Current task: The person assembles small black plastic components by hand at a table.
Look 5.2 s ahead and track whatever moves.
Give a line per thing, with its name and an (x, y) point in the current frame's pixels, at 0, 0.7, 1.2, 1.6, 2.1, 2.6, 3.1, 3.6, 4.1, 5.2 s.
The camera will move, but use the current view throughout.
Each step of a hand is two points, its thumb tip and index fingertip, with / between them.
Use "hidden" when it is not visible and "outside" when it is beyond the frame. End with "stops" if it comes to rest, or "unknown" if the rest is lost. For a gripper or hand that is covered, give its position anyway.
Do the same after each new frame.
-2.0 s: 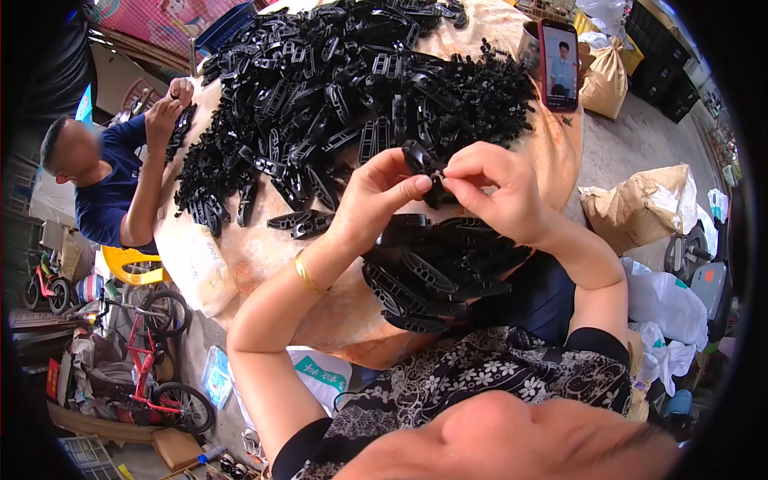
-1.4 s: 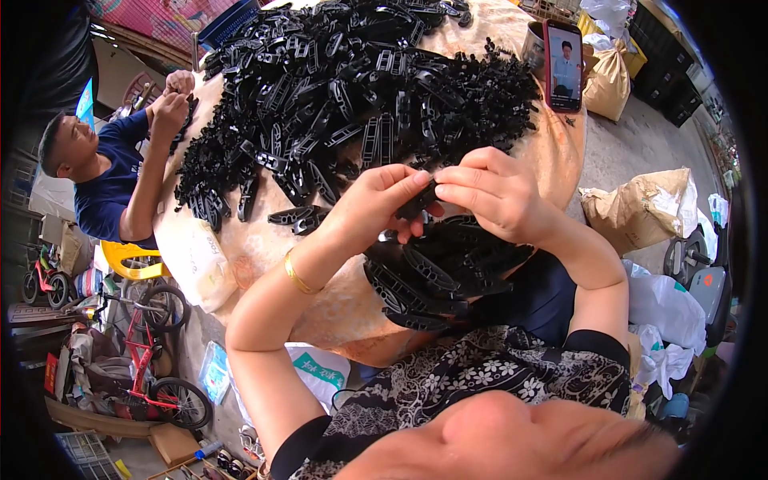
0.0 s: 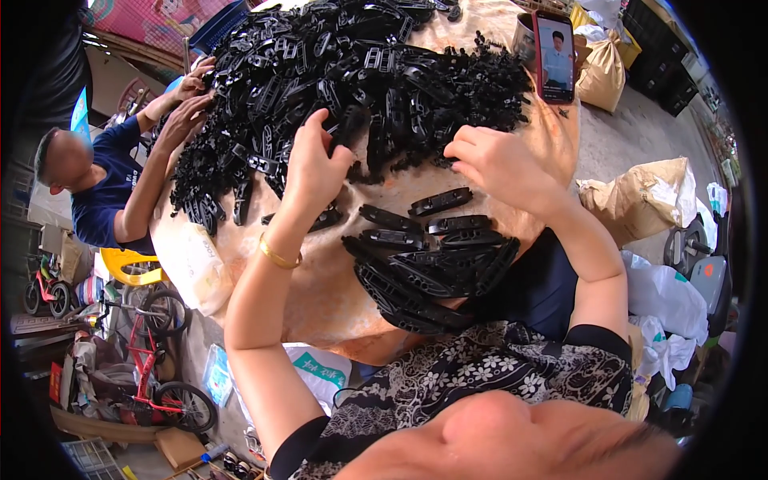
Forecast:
black plastic oblong housing: (349, 130) (414, 174) (410, 182) (414, 184) (425, 183) (441, 220) stops
black plastic oblong housing: hidden hidden hidden hidden hidden hidden (364, 137) (411, 171) (413, 176) (439, 204)
left hand: (340, 148)/(325, 116) (425, 187)/(422, 164) (402, 159)/(423, 157) (424, 188)/(429, 171) (419, 197)/(428, 169) (339, 144)/(345, 113) (381, 153)/(369, 130) (423, 183)/(422, 161) (422, 186)/(421, 158) (377, 152)/(375, 131)
right hand: (459, 168)/(455, 155) (446, 179)/(444, 172) (449, 181)/(438, 176) (449, 191)/(433, 179) (444, 189)/(437, 164) (443, 177)/(437, 162) (445, 169)/(457, 160) (444, 176)/(444, 169) (438, 193)/(428, 159) (459, 159)/(453, 149)

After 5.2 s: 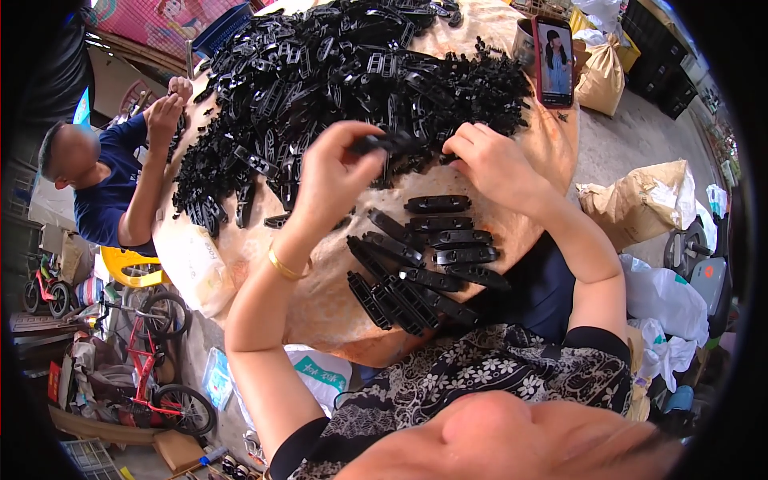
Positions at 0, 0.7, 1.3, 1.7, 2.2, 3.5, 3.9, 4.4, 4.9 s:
black plastic oblong housing: (384, 143) (417, 180) (413, 182) (411, 198) (426, 193) (426, 246) stops
black plastic oblong housing: hidden hidden hidden hidden hidden (415, 177) (412, 178) (422, 184) (436, 228)
left hand: (377, 156)/(376, 136) (417, 189)/(420, 170) (408, 165)/(424, 157) (418, 181)/(427, 183) (424, 211)/(426, 178) (429, 192)/(427, 171) (425, 188)/(422, 166) (424, 197)/(421, 165) (381, 150)/(375, 128)
right hand: (459, 163)/(453, 153) (442, 183)/(437, 173) (456, 169)/(450, 163) (453, 203)/(433, 193) (443, 202)/(433, 174) (439, 182)/(447, 166) (443, 184)/(441, 178) (440, 191)/(430, 164) (443, 194)/(437, 183)

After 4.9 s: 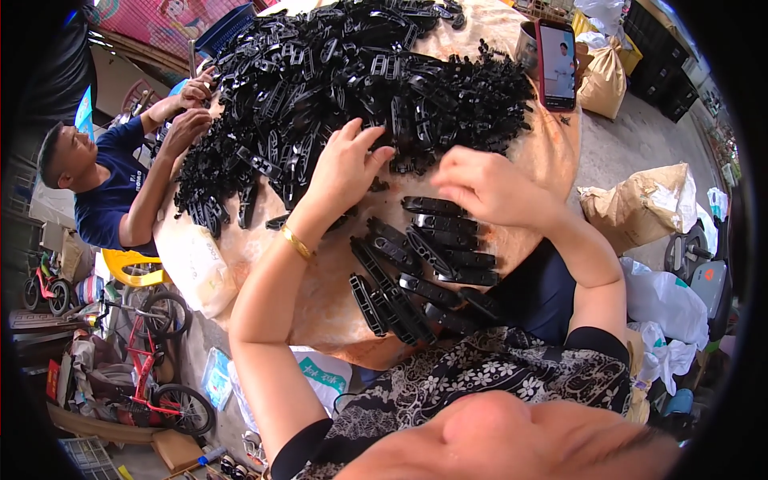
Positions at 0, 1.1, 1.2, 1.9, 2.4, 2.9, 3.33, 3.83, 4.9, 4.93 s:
black plastic oblong housing: hidden (407, 173) (410, 176) (419, 183) (431, 200) (436, 218) stops
left hand: (385, 151)/(378, 128) (430, 189)/(421, 164) (435, 191)/(422, 173) (428, 198)/(421, 163) (329, 137)/(307, 116) (322, 148)/(319, 132) (415, 180)/(413, 160) (415, 190)/(409, 166) (420, 183)/(417, 157) (420, 183)/(415, 157)
right hand: (446, 195)/(440, 184) (447, 173)/(445, 161) (446, 177)/(445, 165) (442, 194)/(436, 169) (445, 204)/(437, 188) (470, 174)/(471, 168) (483, 164)/(475, 154) (441, 198)/(443, 186) (445, 180)/(446, 173) (446, 181)/(445, 174)

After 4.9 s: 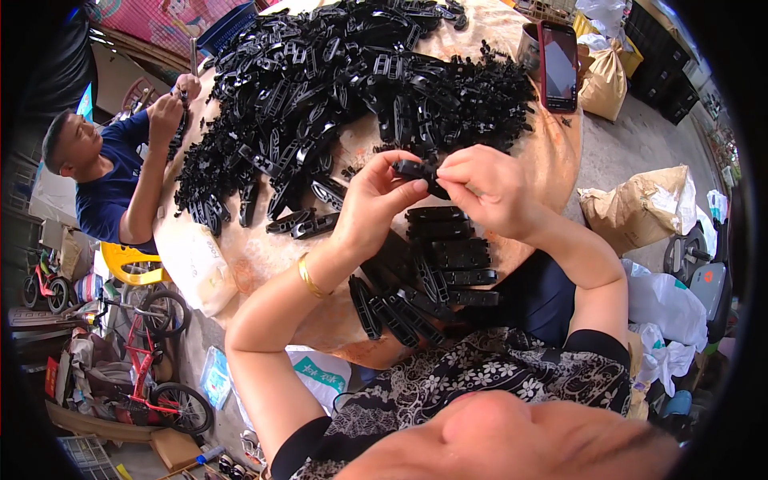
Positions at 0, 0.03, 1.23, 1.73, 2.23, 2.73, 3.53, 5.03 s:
black plastic oblong housing: (418, 174) (417, 174) (445, 209) stops
black plastic oblong housing: hidden hidden hidden (379, 154) (419, 188) (417, 185) (427, 185) (444, 203)
left hand: (423, 184)/(420, 158) (423, 184)/(418, 158) (322, 149)/(311, 133) (375, 161)/(370, 144) (422, 199)/(419, 180) (429, 194)/(429, 177) (428, 197)/(424, 171) (291, 118)/(286, 106)
right hand: (448, 181)/(450, 174) (449, 182)/(449, 175) (445, 189)/(436, 174) (446, 180)/(439, 167) (450, 168)/(440, 157) (438, 184)/(436, 171) (443, 196)/(435, 169) (485, 168)/(476, 160)

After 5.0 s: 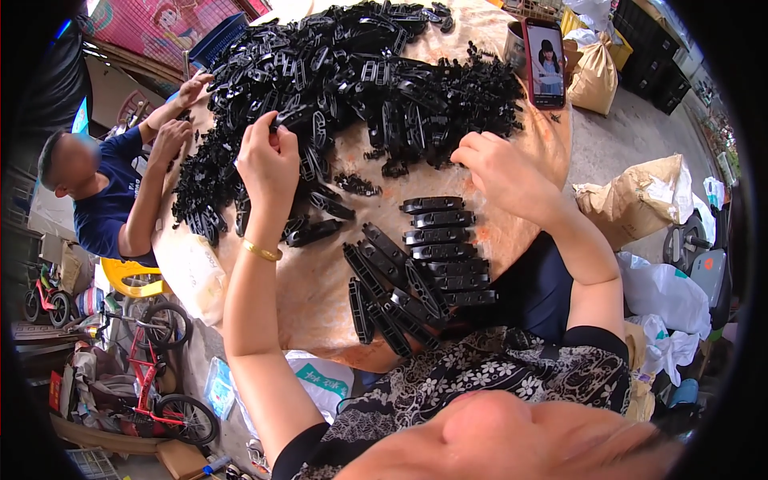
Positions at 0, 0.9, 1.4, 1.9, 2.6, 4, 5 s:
black plastic oblong housing: (286, 121) (419, 185) (408, 180) (408, 206) (422, 197) (407, 241) (407, 241)
left hand: (281, 129)/(275, 117) (408, 187)/(414, 168) (408, 186)/(409, 164) (402, 173)/(422, 177) (417, 217)/(420, 182) (402, 183)/(404, 164) (415, 193)/(417, 174)
right hand: (475, 169)/(466, 161) (436, 176)/(425, 162) (439, 184)/(433, 177) (442, 200)/(426, 194) (438, 206)/(428, 181) (469, 162)/(452, 142) (444, 193)/(437, 183)

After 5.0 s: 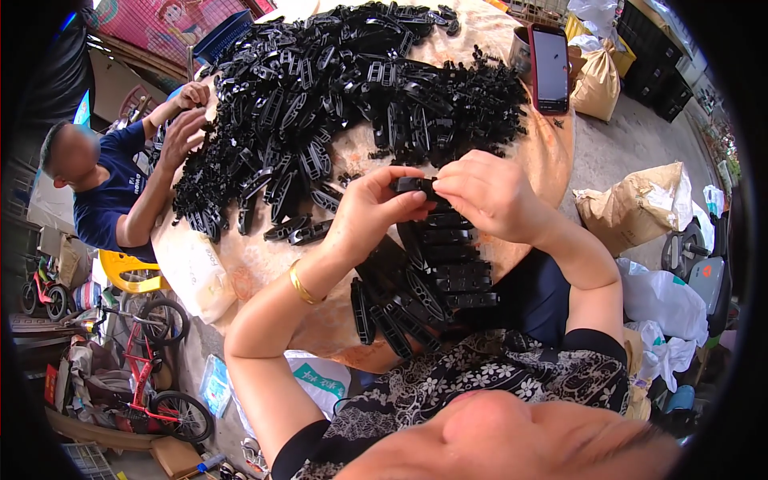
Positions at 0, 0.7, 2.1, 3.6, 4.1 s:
black plastic oblong housing: (415, 187) (423, 193) (478, 252) stops
black plastic oblong housing: hidden hidden hidden (409, 216) (416, 198)
left hand: (420, 194)/(421, 175) (422, 207)/(418, 178) (328, 163)/(327, 125) (411, 179)/(426, 185) (419, 210)/(422, 175)
right hand: (449, 195)/(442, 184) (441, 205)/(431, 176) (467, 168)/(458, 154) (452, 210)/(435, 201) (443, 203)/(434, 187)

